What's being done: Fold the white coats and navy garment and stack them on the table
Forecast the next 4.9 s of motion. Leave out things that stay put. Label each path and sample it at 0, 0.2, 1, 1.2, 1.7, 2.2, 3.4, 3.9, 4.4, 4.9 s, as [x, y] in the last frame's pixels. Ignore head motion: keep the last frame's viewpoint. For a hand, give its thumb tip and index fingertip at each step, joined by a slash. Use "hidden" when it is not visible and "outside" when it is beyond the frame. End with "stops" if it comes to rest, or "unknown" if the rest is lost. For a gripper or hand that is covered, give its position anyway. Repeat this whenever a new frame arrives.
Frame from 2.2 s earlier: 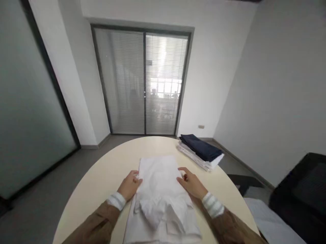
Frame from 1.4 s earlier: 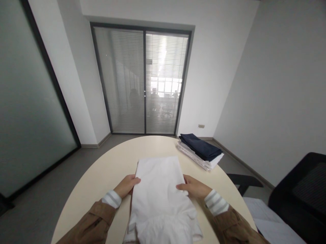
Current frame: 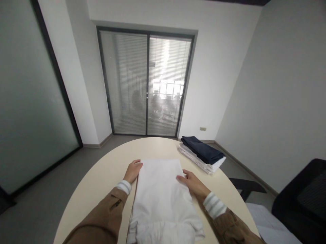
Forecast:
white coat: [163, 202] [163, 201] [166, 201] [165, 201] [165, 200] [165, 201] [160, 191] [161, 180] [162, 175] [162, 177]
left hand: [145, 162]/[142, 161] [144, 163]/[141, 159] [146, 166]/[148, 163] [145, 162]/[147, 161] [143, 161]/[143, 162] [146, 161]/[144, 156] [154, 176]/[155, 169] [156, 185]/[159, 176] [161, 194]/[165, 179] [153, 183]/[156, 177]
right hand: [178, 175]/[175, 172] [181, 164]/[179, 162] [179, 164]/[178, 163] [179, 165]/[180, 165] [179, 161]/[176, 158] [178, 159]/[176, 157] [165, 182]/[166, 169] [166, 178]/[165, 168] [164, 194]/[161, 175] [170, 184]/[166, 174]

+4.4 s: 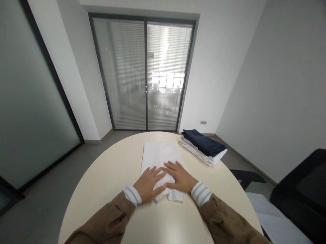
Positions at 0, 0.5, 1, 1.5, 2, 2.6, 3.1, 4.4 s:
left hand: [162, 187]/[165, 172] [154, 177]/[157, 171] [146, 172]/[147, 169] [148, 177]/[148, 172] [142, 187]/[148, 177] [144, 172]/[146, 171] [152, 178]/[146, 160] [149, 170]/[153, 165]
right hand: [165, 187]/[161, 168] [171, 177]/[167, 168] [182, 168]/[180, 162] [180, 166]/[180, 159] [179, 172]/[177, 166] [178, 170]/[175, 164] [179, 174]/[176, 162] [178, 169]/[176, 162]

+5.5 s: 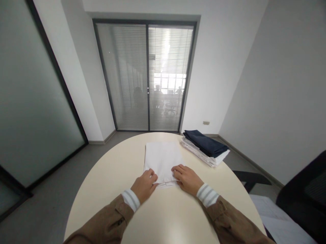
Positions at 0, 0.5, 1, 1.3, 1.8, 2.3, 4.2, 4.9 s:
white coat: [165, 165] [164, 166] [164, 169] [165, 178] [163, 178] [163, 181] [167, 182] [168, 178]
left hand: [156, 184]/[156, 182] [159, 183]/[155, 185] [154, 195]/[169, 183] [159, 206]/[174, 190] [166, 195]/[171, 192] [156, 159]/[151, 152] [148, 155]/[147, 150] [152, 167]/[151, 156]
right hand: [180, 180]/[175, 178] [175, 186]/[176, 184] [172, 183]/[172, 182] [154, 163]/[155, 155] [152, 161]/[153, 153] [161, 155]/[165, 150] [177, 159]/[181, 149] [181, 158]/[180, 152]

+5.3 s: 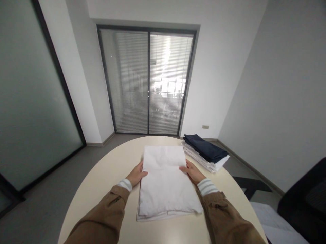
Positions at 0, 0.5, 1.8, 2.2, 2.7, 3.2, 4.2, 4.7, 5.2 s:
white coat: [166, 181] [164, 178] [164, 179] [167, 179] [162, 181] [160, 180] [169, 187] [167, 183] [169, 182]
left hand: [150, 173]/[151, 160] [149, 170]/[148, 164] [144, 164]/[141, 165] [158, 176]/[159, 164] [157, 178]/[154, 166] [155, 173]/[149, 164] [149, 180]/[152, 171] [149, 169]/[150, 166] [148, 166]/[147, 161]
right hand: [180, 168]/[177, 159] [179, 168]/[176, 161] [179, 165]/[177, 160] [178, 164]/[176, 162] [158, 175]/[158, 166] [163, 172]/[164, 165] [179, 168]/[178, 162] [180, 168]/[181, 160] [184, 165]/[183, 157]

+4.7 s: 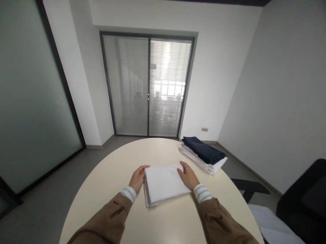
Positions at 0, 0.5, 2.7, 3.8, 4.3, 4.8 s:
white coat: [166, 184] [168, 183] hidden hidden [205, 148] [205, 148]
left hand: [149, 170]/[150, 168] [147, 167]/[146, 162] [151, 177]/[152, 170] [152, 182]/[156, 181] [160, 184]/[159, 173] [160, 186]/[159, 173]

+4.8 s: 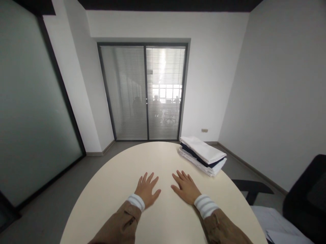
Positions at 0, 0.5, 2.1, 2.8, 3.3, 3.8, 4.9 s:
white coat: [202, 149] [202, 149] [169, 164] [165, 182] [166, 190] [167, 199] [162, 198]

